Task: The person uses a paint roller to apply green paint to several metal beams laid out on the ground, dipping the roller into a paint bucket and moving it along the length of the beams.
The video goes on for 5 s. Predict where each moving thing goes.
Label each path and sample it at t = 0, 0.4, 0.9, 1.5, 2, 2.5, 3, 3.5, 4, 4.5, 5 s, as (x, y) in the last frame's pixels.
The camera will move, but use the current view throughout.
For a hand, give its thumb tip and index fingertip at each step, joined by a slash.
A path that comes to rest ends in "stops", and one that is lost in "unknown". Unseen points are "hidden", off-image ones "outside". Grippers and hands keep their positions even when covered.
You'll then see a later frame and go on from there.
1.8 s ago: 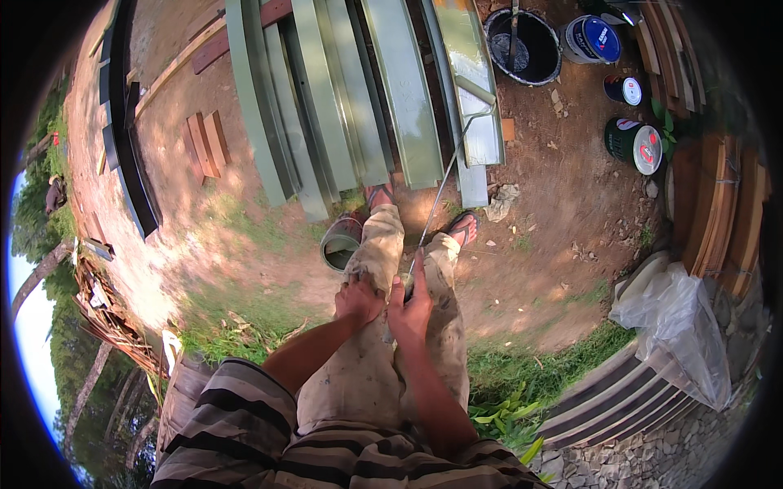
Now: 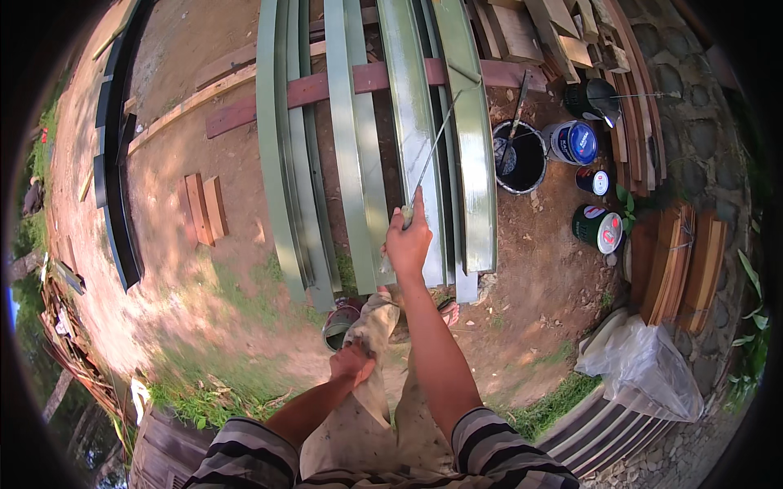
long-handled paint roller: (431, 153) (445, 229) (449, 298) (451, 330) (458, 340) (455, 340) (458, 340) (476, 230) (471, 248) (468, 76) (478, 97)
left hand: (374, 355)/(358, 341) (376, 363)/(361, 351) (383, 373)/(369, 359) (392, 381)/(377, 366) (408, 386)/(397, 369) (406, 384)/(395, 369) (407, 380)/(397, 364) (417, 376)/(407, 360) (425, 358)/(412, 344) (437, 342)/(421, 333) (461, 343)/(441, 336)
right hand: (399, 213)/(420, 190) (408, 299)/(431, 275) (421, 375)/(439, 351) (437, 400)/(452, 380) (467, 405)/(471, 386) (466, 407)/(470, 387) (472, 407)/(476, 388) (476, 306)/(486, 277) (486, 335)/(492, 308) (482, 135)/(483, 102) (504, 185)/(505, 149)

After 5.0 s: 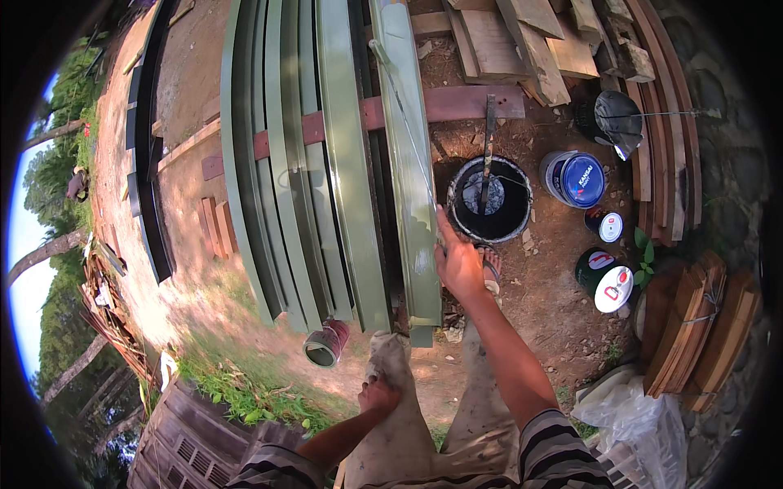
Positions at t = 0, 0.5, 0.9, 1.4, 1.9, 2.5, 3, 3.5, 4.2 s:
long-handled paint roller: (414, 144) (441, 106) (437, 55) (474, 280) (452, 264) (455, 387) (459, 387) (476, 393) (480, 374)
left hand: (396, 389)/(383, 377) (407, 390)/(392, 380) (418, 392)/(403, 382) (374, 399)/(368, 389) (373, 407)/(367, 395) (380, 421)/(374, 410) (388, 425)/(383, 417) (393, 422)/(388, 413) (428, 425)/(417, 418)
right hand: (439, 249)/(444, 207) (452, 175)/(458, 139) (468, 124)/(466, 90) (477, 362)/(485, 338) (457, 346)/(466, 322) (448, 435)/(456, 423) (456, 435)/(463, 423) (475, 451)/(481, 437) (499, 430)/(503, 410)

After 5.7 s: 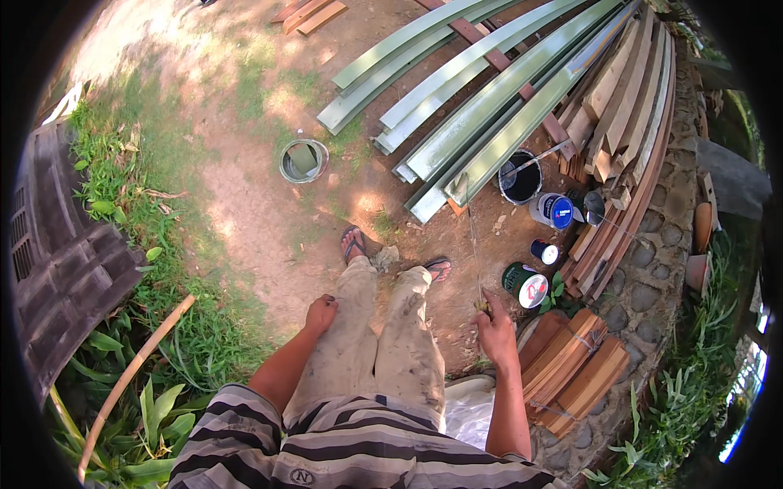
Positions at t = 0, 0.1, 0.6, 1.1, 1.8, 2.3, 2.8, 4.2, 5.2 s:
long-handled paint roller: (476, 259) (463, 255) (458, 257) (454, 263) (462, 244) (421, 210) (443, 169) (525, 131) (416, 257)
left hand: (337, 303)/(333, 298) (336, 304)/(332, 300) (336, 305)/(332, 302) (338, 302)/(334, 298) (344, 276)/(336, 264) (296, 217)/(295, 213) (248, 202)/(248, 201) (320, 230)/(322, 217) (316, 248)/(317, 234)
right hand: (483, 315)/(488, 291) (463, 319)/(474, 294) (440, 319)/(453, 300) (443, 317)/(448, 301) (455, 281)/(449, 261) (395, 230)/(401, 223) (411, 188)/(421, 183) (512, 152)/(512, 150) (389, 308)/(393, 295)

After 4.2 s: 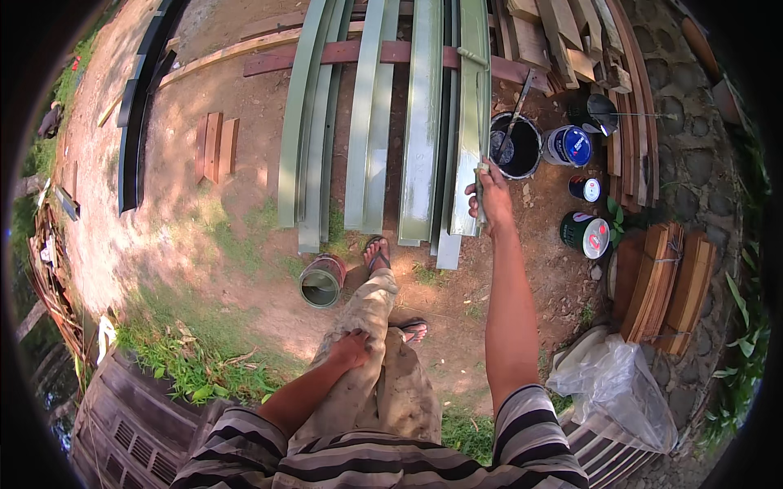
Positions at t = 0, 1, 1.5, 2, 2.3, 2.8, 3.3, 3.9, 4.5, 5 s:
long-handled paint roller: (481, 132) (461, 330) (473, 296) (480, 333) (486, 306) (506, 163) (527, 53) (547, 206) (546, 163) (499, 31)
left hand: (371, 350)/(367, 334) (380, 358)/(374, 343) (378, 354)/(372, 340) (378, 347)/(372, 333) (381, 340)/(375, 326) (403, 332)/(392, 321) (472, 334)/(460, 327) (455, 366)/(447, 358) (464, 385)/(459, 378) (494, 387)/(476, 380)
right hand: (484, 172)/(483, 162) (460, 386)/(459, 370) (471, 360)/(472, 342) (480, 402)/(481, 387) (487, 377)/(489, 360) (513, 216)/(510, 201) (531, 77)/(524, 75) (553, 237)/(547, 237) (551, 192)/(545, 190) (501, 44)/(495, 48)

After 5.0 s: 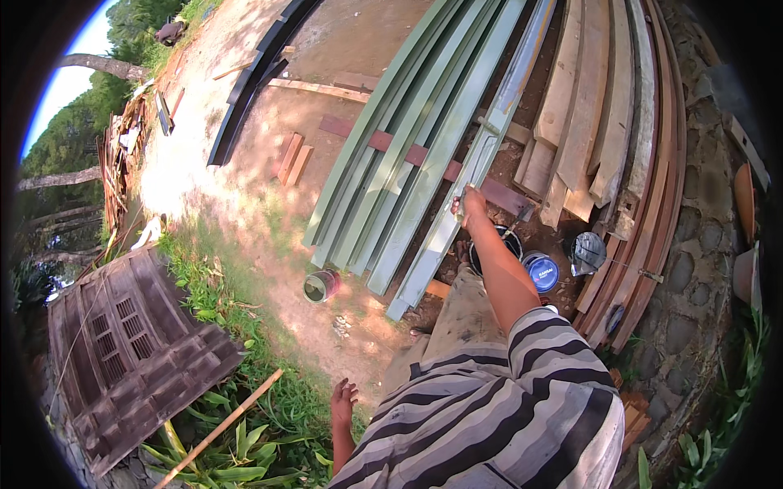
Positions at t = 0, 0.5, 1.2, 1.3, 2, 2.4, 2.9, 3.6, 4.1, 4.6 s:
long-handled paint roller: (473, 171) (491, 167) (453, 195) (449, 195) (433, 207) (425, 164) (449, 121) (471, 80) (484, 61) (493, 74)
left hand: (347, 385)/(347, 379) (365, 398)/(365, 395) (374, 385)/(374, 380) (374, 387)/(374, 382) (370, 398)/(373, 395) (346, 393)/(349, 391) (371, 381)/(371, 376) (376, 388)/(375, 385) (372, 376)/(372, 374) (374, 363)/(375, 361)
right hand: (468, 184)/(464, 185) (485, 189)/(479, 190) (437, 215)/(430, 216) (432, 213)/(425, 214) (401, 221)/(404, 223) (390, 162)/(395, 167) (414, 126)/(426, 132) (437, 82)/(442, 88) (453, 65)/(461, 71) (467, 93)/(481, 93)

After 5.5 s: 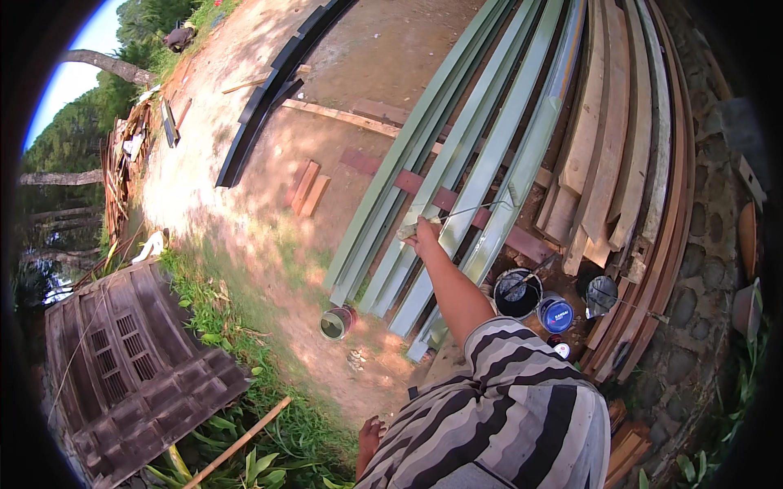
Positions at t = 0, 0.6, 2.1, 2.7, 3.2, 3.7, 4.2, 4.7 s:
long-handled paint roller: (466, 210) (494, 148) (392, 340) (381, 373) (380, 356) (383, 363) (365, 350) (363, 348)
left hand: (378, 422)/(378, 417) (404, 431)/(401, 424) (315, 448)/(318, 444) (288, 432)/(290, 427) (266, 412)/(269, 405) (232, 376)/(236, 376) (243, 376)/(246, 372) (244, 366)/(248, 358)
right hand: (416, 216)/(420, 220) (460, 149)/(458, 155) (348, 352)/(365, 351) (337, 378)/(354, 376) (352, 358)/(365, 359) (351, 359)/(366, 361) (335, 347)/(351, 351) (332, 347)/(350, 351)

